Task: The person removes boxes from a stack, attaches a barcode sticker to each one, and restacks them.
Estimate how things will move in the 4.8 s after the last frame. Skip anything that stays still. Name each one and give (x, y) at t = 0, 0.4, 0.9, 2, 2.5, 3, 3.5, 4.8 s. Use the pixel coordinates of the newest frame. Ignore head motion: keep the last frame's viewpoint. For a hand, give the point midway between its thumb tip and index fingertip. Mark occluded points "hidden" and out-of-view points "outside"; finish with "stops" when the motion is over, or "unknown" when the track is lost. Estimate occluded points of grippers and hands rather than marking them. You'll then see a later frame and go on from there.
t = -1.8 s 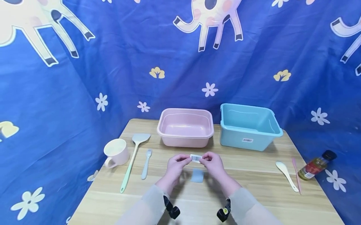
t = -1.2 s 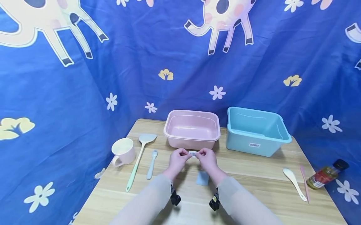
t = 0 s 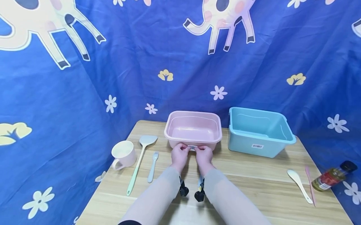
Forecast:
white barcode sticker: (192, 148) (192, 148) (193, 147) (193, 147) (193, 147) (193, 147) (193, 151) (189, 156)
left hand: (180, 148) (180, 147) (180, 147) (180, 147) (180, 147) (180, 147) (180, 149) (174, 157)
right hand: (186, 149) (186, 148) (187, 147) (187, 147) (187, 147) (188, 147) (187, 150) (183, 158)

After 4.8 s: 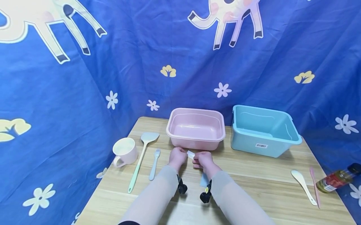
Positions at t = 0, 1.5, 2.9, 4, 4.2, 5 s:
white barcode sticker: (191, 154) (191, 152) (194, 153) (195, 147) stops
left hand: (176, 155) (179, 154) (181, 153) (182, 147) stops
right hand: (185, 157) (187, 154) (187, 153) (190, 148) stops

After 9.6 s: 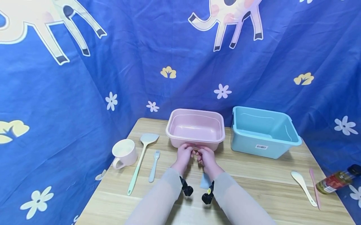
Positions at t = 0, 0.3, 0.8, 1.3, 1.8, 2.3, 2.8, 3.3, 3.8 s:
white barcode sticker: (195, 148) (195, 147) (195, 146) (195, 146) (194, 146) (212, 129) (263, 122) (273, 131) hidden
pink plastic box: (196, 129) (196, 129) (196, 129) (195, 130) (193, 130) (211, 110) (264, 104) (274, 113) (269, 119)
left hand: (184, 147) (183, 151) (170, 149) (157, 131) (155, 132) (167, 110) (220, 98) (233, 110) (230, 118)
right hand: (188, 150) (188, 151) (201, 150) (214, 137) (212, 135) (237, 112) (297, 107) (304, 119) (296, 129)

